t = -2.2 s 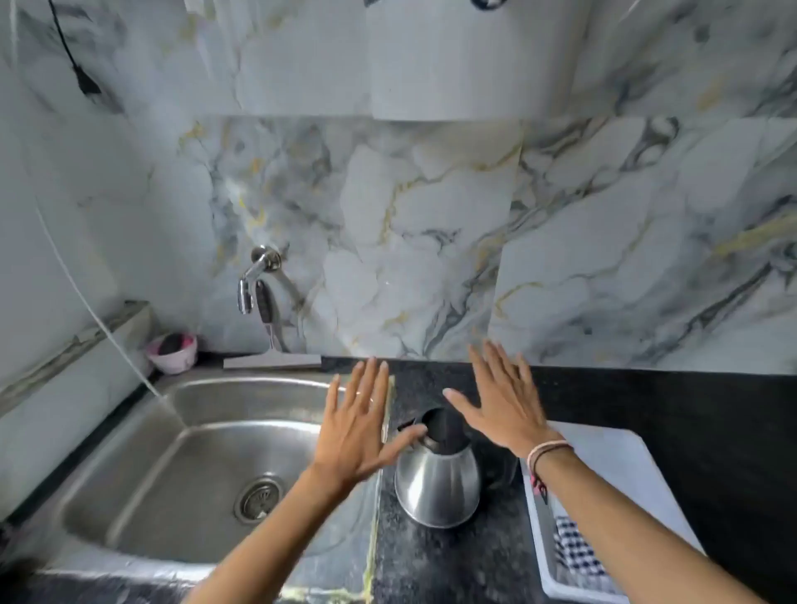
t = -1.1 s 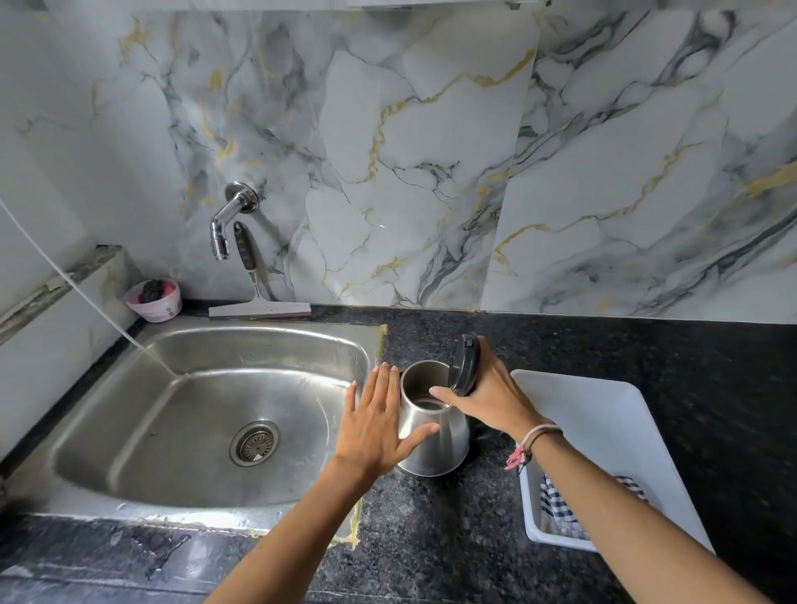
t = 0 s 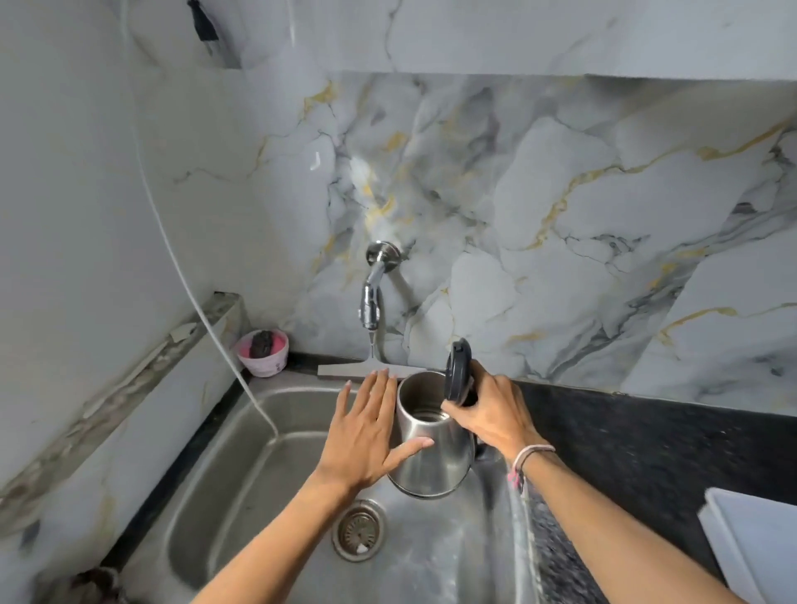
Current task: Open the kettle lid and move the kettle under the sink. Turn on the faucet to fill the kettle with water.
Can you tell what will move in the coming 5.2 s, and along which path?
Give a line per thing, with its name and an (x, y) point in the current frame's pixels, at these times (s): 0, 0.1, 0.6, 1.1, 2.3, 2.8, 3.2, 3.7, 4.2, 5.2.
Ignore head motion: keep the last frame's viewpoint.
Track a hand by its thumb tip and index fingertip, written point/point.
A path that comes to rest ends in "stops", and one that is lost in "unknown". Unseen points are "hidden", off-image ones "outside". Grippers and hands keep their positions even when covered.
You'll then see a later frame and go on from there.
steel kettle with black lid and handle: (432, 438) (409, 429) (367, 404) (368, 394) (375, 387) (381, 386) (386, 387) (388, 385) (382, 385) (374, 394)
left hand: (427, 436)/(389, 378) (402, 427)/(367, 373) (360, 322)/(351, 321) (378, 309)/(364, 313) (376, 352)/(362, 309) (378, 383)/(361, 334) (381, 383)/(365, 334) (384, 378)/(369, 332) (377, 382)/(360, 333) (368, 392)/(351, 340)
right hand: (443, 402)/(461, 381) (417, 392)/(436, 376) (388, 376)/(408, 366) (383, 366)/(407, 358) (390, 356)/(411, 349) (397, 356)/(415, 351) (402, 356)/(420, 350) (404, 354)/(422, 348) (397, 355)/(415, 348) (387, 362)/(407, 357)

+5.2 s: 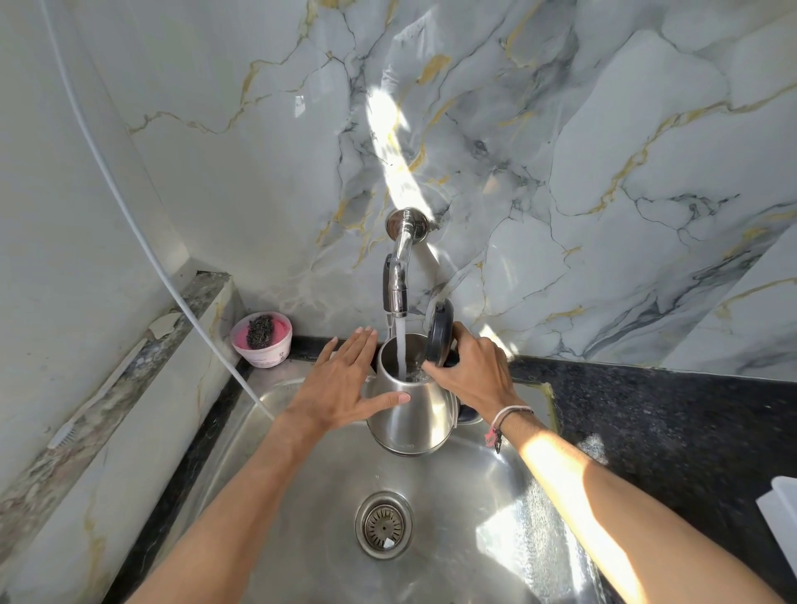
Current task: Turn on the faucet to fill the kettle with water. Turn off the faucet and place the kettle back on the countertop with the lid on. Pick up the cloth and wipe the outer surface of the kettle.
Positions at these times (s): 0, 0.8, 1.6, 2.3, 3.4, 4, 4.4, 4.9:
steel kettle with black lid and handle: (412, 399) (413, 399) (417, 411) (654, 532) (711, 557) stops
left hand: (405, 395)/(373, 329) (406, 396)/(374, 330) (425, 306)/(405, 309) (696, 558)/(595, 447) (741, 541)/(691, 467) outside outside outside
right hand: (423, 358)/(445, 349) (424, 357)/(445, 348) (433, 369)/(451, 357) (690, 500)/(707, 466) (752, 509)/(706, 456) outside outside outside

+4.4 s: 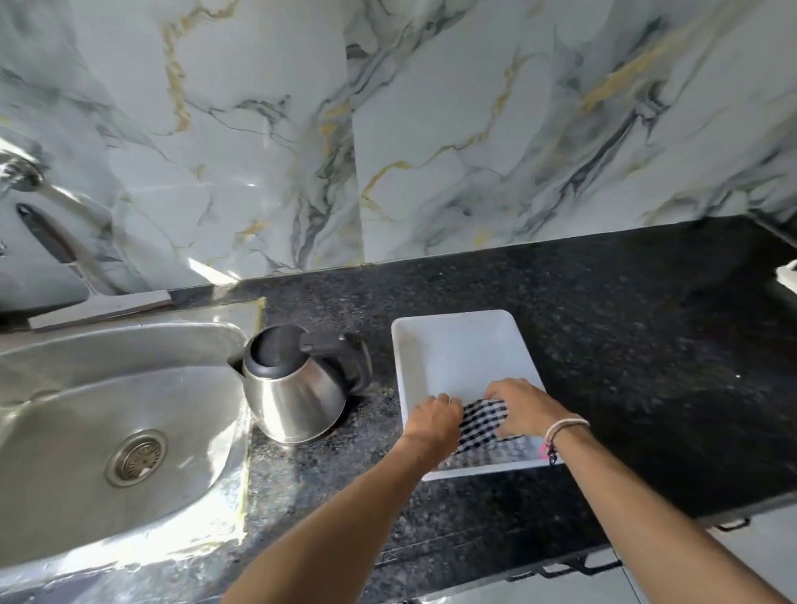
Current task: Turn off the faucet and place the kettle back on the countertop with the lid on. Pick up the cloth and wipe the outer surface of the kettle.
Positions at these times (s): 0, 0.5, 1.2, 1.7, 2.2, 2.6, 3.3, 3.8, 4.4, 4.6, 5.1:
steel kettle with black lid and handle: (295, 387) (295, 387) (295, 387) (295, 387) (295, 387) (295, 387) (295, 387) (282, 397) stops
checkered cloth: (483, 430) (339, 421) (223, 409) (242, 400) (251, 400) (239, 383) (232, 382) (180, 412) (221, 394) (235, 396) (236, 396)
left hand: (450, 417)/(449, 408) (297, 407)/(304, 407) (222, 390)/(226, 361) (237, 396)/(249, 389) (235, 394)/(257, 387) (238, 343)/(262, 336) (244, 348)/(256, 345) (173, 398)/(185, 383) (230, 362)/(242, 352) (245, 365)/(271, 367) (234, 367)/(259, 358)
right hand: (499, 436)/(489, 401) (361, 417)/(374, 403) (231, 334)/(243, 305) (231, 323)/(253, 299) (226, 321)/(253, 295) (219, 318)/(248, 290) (231, 342)/(234, 302) (236, 344)/(276, 333) (228, 325)/(239, 292) (229, 329)/(243, 292) (230, 330)/(247, 299)

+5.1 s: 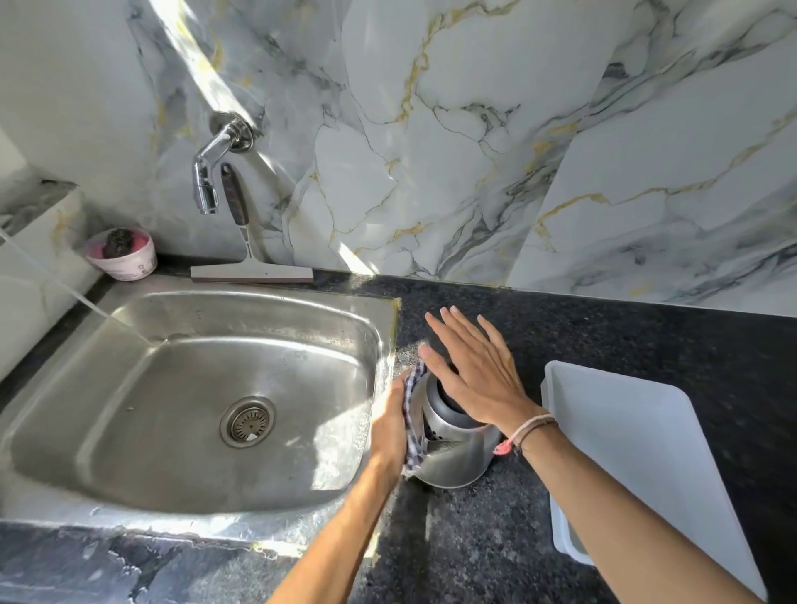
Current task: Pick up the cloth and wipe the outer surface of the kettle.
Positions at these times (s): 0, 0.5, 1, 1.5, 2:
checkered cloth: (413, 417) (429, 430) (431, 446) (394, 410) (496, 339)
left hand: (400, 379)/(422, 374) (414, 380)/(421, 361) (416, 384)/(416, 367) (395, 389)/(413, 391) (452, 258)/(512, 304)
right hand: (427, 348)/(430, 312) (428, 344)/(431, 312) (432, 340)/(436, 314) (439, 328)/(448, 320) (541, 287)/(531, 290)

